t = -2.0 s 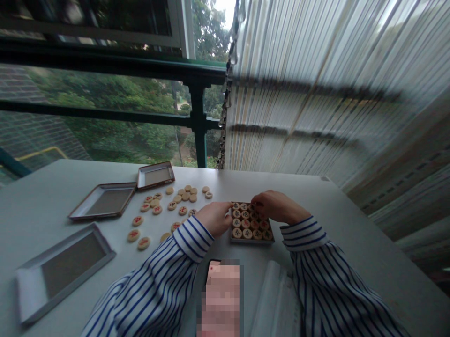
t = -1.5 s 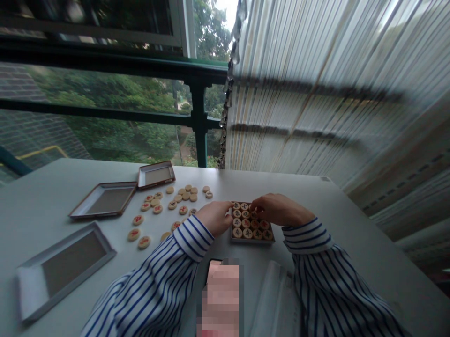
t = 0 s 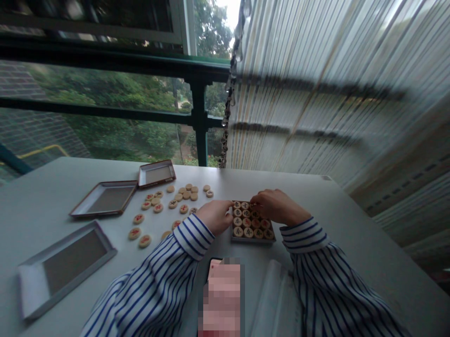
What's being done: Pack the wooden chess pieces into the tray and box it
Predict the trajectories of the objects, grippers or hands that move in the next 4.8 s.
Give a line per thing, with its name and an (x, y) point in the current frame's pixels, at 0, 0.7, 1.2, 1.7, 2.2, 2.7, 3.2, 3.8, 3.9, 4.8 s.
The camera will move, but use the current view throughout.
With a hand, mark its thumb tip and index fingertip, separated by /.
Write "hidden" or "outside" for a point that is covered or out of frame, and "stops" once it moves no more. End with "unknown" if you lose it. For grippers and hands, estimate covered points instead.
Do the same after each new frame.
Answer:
round wooden chess piece: (193, 211) (193, 211) (193, 211) (193, 211) hidden hidden hidden (195, 202) (195, 200) (213, 197)
left hand: (229, 215)/(235, 205) (214, 201)/(220, 191) (189, 180)/(189, 173) (178, 200)/(181, 193) (191, 210)/(199, 200) (193, 211)/(199, 203) (193, 211)/(200, 203) (195, 206)/(201, 198) (196, 204)/(200, 196) (215, 202)/(218, 187)
right hand: (257, 207)/(252, 206) (256, 200)/(251, 197) (246, 197)/(242, 192) (234, 200)/(228, 195) (208, 208)/(206, 207) (206, 210)/(201, 207) (206, 208)/(202, 206) (208, 206)/(204, 203) (210, 204)/(205, 201) (242, 191)/(236, 187)

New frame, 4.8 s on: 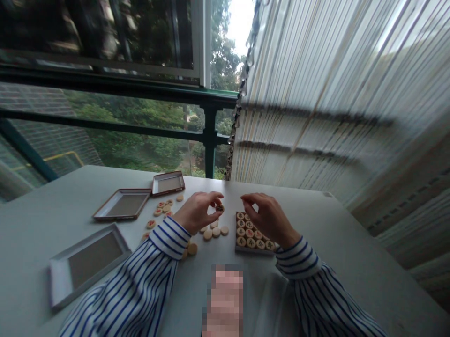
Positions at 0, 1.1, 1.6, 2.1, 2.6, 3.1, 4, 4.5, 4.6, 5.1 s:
round wooden chess piece: (219, 207) (247, 210) (249, 210) (249, 211) hidden hidden (259, 208) (265, 214) (265, 215) (264, 218)
left hand: (221, 212)/(224, 198) (248, 216)/(252, 202) (251, 216)/(255, 203) (252, 216)/(251, 202) (251, 212)/(248, 202) (251, 209)/(249, 203) (242, 209)/(243, 204) (239, 213)/(240, 220) stops
right hand: (246, 203)/(240, 199) (260, 210)/(255, 210) (254, 211)/(250, 212) (255, 212)/(250, 212) (254, 213)/(249, 209) (256, 211)/(249, 209) (262, 212)/(257, 206) (266, 217)/(263, 215) stops

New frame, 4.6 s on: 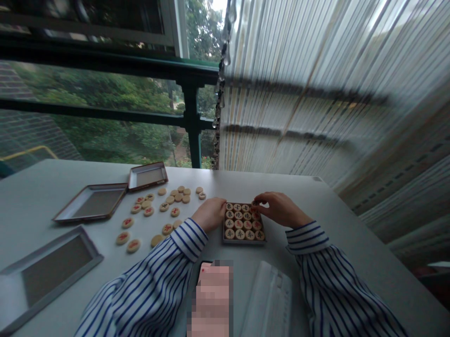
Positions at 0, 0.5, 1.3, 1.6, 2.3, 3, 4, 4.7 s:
left hand: (228, 204)/(229, 211) (228, 206)/(229, 211) (228, 205)/(229, 212) (227, 205)/(228, 213) (228, 206)/(228, 211) (221, 243)/(217, 226) (226, 283)/(213, 253) (229, 218)/(227, 213)

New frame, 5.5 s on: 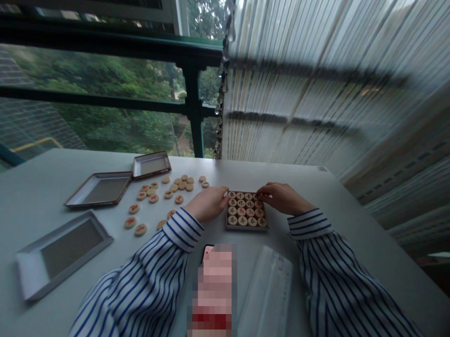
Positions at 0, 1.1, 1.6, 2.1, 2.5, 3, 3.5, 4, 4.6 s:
left hand: (231, 197)/(230, 193) (230, 197)/(229, 193) (230, 197)/(229, 192) (227, 199)/(230, 197) (226, 217)/(230, 214) stops
right hand: (260, 197)/(257, 196) (262, 205)/(260, 204) (261, 205)/(260, 203) (267, 203)/(263, 204) (266, 211)/(262, 208) (265, 214)/(260, 210) stops

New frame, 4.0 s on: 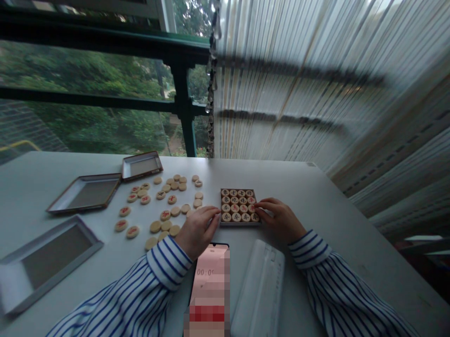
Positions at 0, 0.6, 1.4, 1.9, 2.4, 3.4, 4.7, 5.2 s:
left hand: (219, 217)/(223, 212) (219, 217)/(224, 212) (219, 217)/(223, 212) (222, 223)/(225, 212) (221, 224)/(225, 212) (219, 223)/(222, 210) (187, 222)/(190, 214) (196, 222)/(200, 215)
right hand: (258, 210)/(253, 207) (258, 209)/(252, 207) (260, 218)/(256, 216) (264, 227)/(256, 208) (263, 224)/(256, 208) (262, 224)/(256, 208) (264, 207)/(258, 203) (260, 208)/(253, 204)

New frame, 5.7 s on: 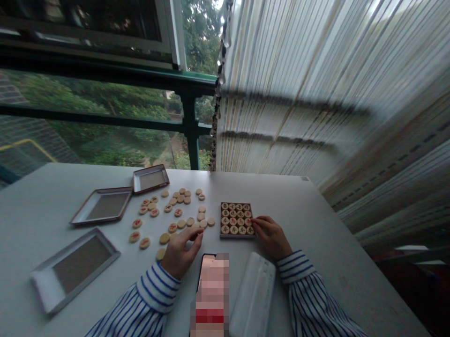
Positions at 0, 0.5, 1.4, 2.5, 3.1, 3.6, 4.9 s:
small square box lid: (151, 179) (151, 179) (151, 179) (151, 178) (155, 178) (155, 175) (180, 171)
left hand: (201, 237)/(204, 231) (199, 237)/(203, 232) (153, 220)/(153, 209) (144, 190)/(135, 178) (151, 190)/(141, 181) (148, 183)/(141, 175) (159, 180)/(161, 172)
right hand: (256, 224)/(250, 221) (255, 225)/(251, 222) (240, 207)/(237, 203) (179, 174)/(180, 177) (169, 178)/(173, 183) (169, 175)/(172, 181) (199, 176)/(197, 181)

